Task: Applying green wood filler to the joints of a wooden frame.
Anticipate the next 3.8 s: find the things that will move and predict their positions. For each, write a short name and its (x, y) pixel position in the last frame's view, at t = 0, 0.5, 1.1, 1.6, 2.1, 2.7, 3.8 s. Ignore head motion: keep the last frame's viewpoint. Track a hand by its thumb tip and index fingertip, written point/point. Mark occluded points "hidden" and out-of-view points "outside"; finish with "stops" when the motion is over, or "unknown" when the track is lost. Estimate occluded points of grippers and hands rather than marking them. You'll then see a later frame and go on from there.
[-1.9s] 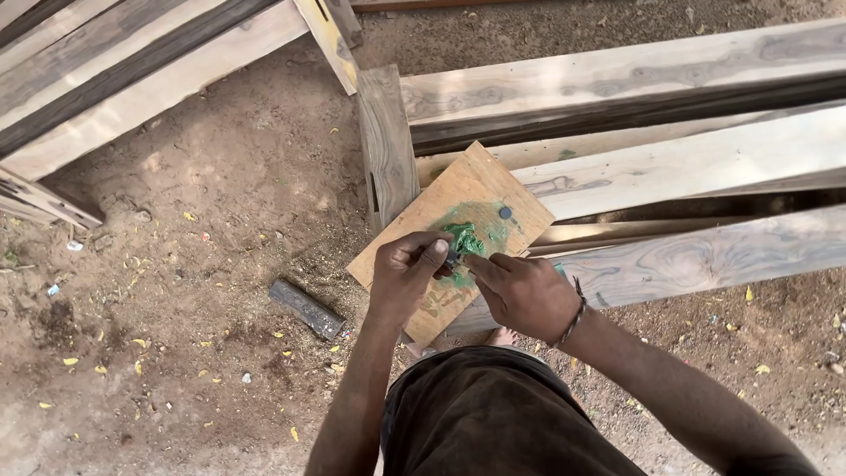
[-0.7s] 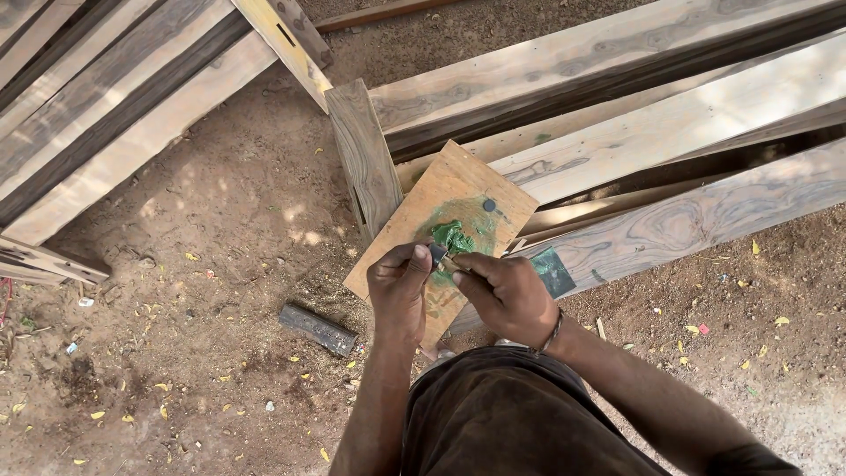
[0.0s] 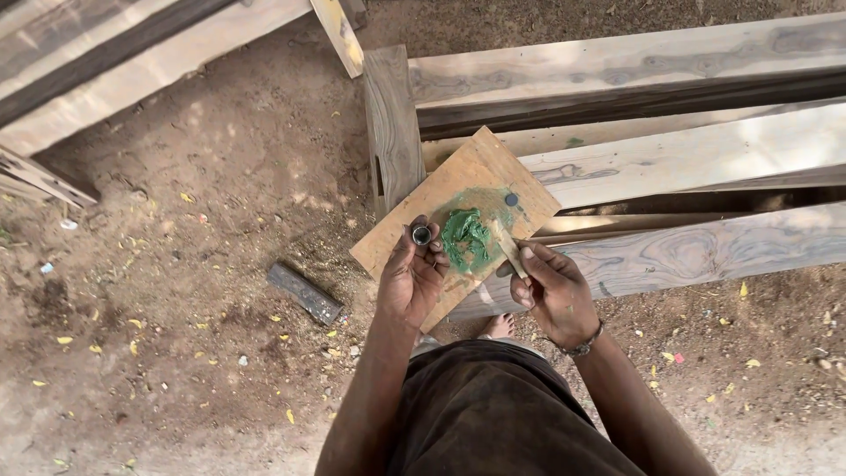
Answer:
small dark container: (420, 234) (407, 262) (409, 259) stops
small flat mixing stick: (509, 249) (510, 250) (495, 217) (492, 210) (496, 210) (506, 214) (519, 222)
left hand: (405, 236)/(420, 223) (396, 261)/(407, 257) (398, 256)/(410, 257) (401, 256)/(412, 255) stops
right hand: (527, 255)/(512, 249) (518, 258)/(512, 249) (502, 229)/(504, 219) (504, 222)/(502, 214) (503, 226)/(508, 224) (517, 232)/(519, 230) (536, 227)/(539, 220)

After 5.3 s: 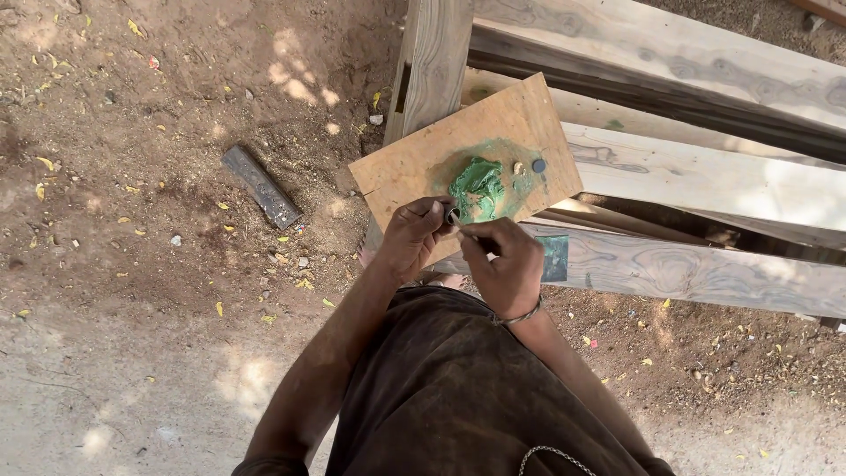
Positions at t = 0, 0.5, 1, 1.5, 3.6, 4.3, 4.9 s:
small dark container: (451, 216) (392, 196) hidden hidden hidden hidden hidden
small flat mixing stick: (459, 229) (483, 206) (534, 203) (534, 202) hidden hidden hidden
green-stained metal scraper: (553, 258) (553, 258) (553, 258) (553, 258) (553, 258) (555, 260) (553, 193)
left hand: (439, 207)/(451, 206) (379, 194)/(397, 186) (285, 230)/(296, 233) (310, 291)/(314, 297) (311, 327)/(304, 340) (326, 266)/(328, 269) (350, 172)/(329, 160)
right hand: (468, 233)/(470, 228) (513, 217)/(517, 216) (544, 215)/(550, 213) (530, 224)/(530, 219) (567, 323)/(574, 322) (541, 279)/(590, 264) (565, 204)/(564, 197)

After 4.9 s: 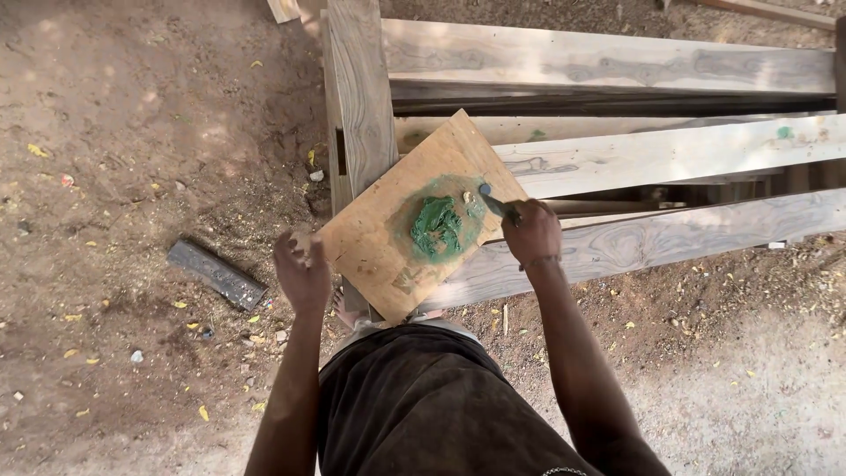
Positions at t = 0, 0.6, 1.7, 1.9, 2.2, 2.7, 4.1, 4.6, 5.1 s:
green-stained metal scraper: (497, 206) (479, 198) (454, 241) (451, 226) (464, 219) (466, 239) (456, 214) (435, 212) (437, 251)
plywood mixing board: (423, 218) (428, 219) (432, 213) (436, 212) (436, 217) (438, 212) (436, 214) (435, 205) (437, 215)
left hand: (311, 240)/(288, 234) (357, 230)/(329, 208) (364, 237)/(340, 231) (370, 249)/(343, 248) (372, 248)/(346, 247) (378, 242)/(355, 225) (377, 244)/(349, 219) (374, 240)/(351, 220) (375, 244)/(355, 229)
right hand: (511, 214)/(508, 208) (484, 199)/(481, 189) (460, 245)/(441, 235) (450, 226)/(436, 219) (462, 215)/(450, 209) (460, 232)/(458, 230) (455, 215)/(441, 212) (443, 218)/(426, 207) (444, 243)/(431, 227)

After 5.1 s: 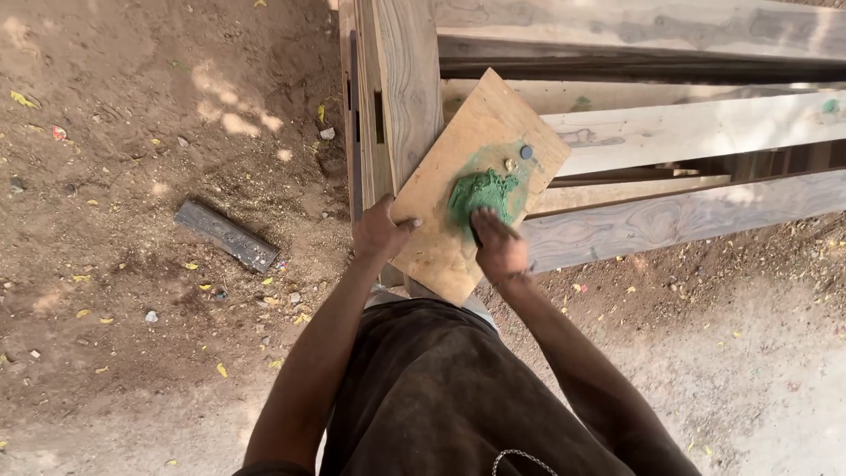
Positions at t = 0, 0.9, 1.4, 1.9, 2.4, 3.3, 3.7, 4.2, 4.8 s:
green-stained metal scraper: (477, 227) (492, 197) (506, 227) (499, 174) (511, 200) (472, 208) (480, 188) (483, 192) (463, 217)
right hand: (492, 223)/(479, 206) (498, 195)/(485, 183) (518, 223)/(495, 218) (515, 182)/(500, 165) (521, 200)/(511, 192) (485, 212)/(470, 194) (496, 190)/(483, 179) (488, 198)/(479, 179) (484, 213)/(467, 202)

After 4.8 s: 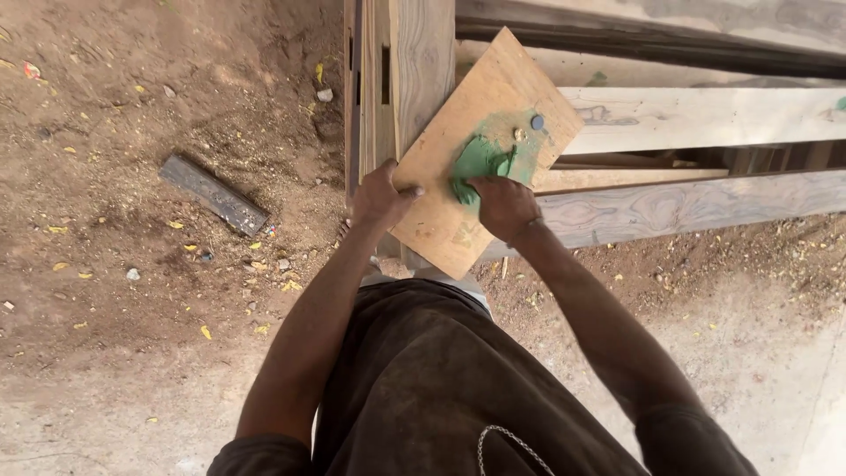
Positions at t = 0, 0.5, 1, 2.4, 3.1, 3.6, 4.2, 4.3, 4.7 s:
green-stained metal scraper: (469, 189) (486, 208) (463, 192) (514, 165) (472, 209) (470, 197) (494, 146) (483, 152) (518, 197)
right hand: (492, 186)/(474, 173) (506, 205)/(487, 195) (485, 200)/(462, 186) (515, 176)/(501, 165) (479, 211)/(468, 194) (487, 199)/(470, 189) (511, 152)/(493, 144) (503, 161)/(482, 148) (526, 197)/(516, 187)

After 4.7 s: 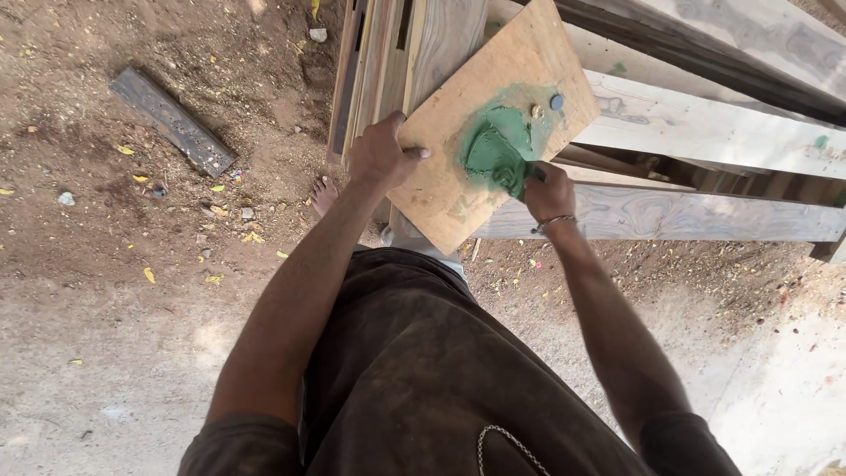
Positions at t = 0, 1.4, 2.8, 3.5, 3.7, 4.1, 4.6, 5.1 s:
green-stained metal scraper: (521, 177) (505, 171) (498, 169) (508, 142) (502, 148) (538, 127) (515, 158) (537, 133)
lump of green wood filler: (498, 148) (493, 139) (495, 137) (496, 136) (501, 132) (500, 142) (493, 141) (505, 124)
right hand: (529, 179)/(520, 167) (508, 162)/(508, 158) (516, 170)/(502, 153) (522, 150)/(503, 136) (514, 154)/(503, 138) (546, 136)/(535, 121) (520, 155)/(518, 145) (534, 142)/(538, 120)

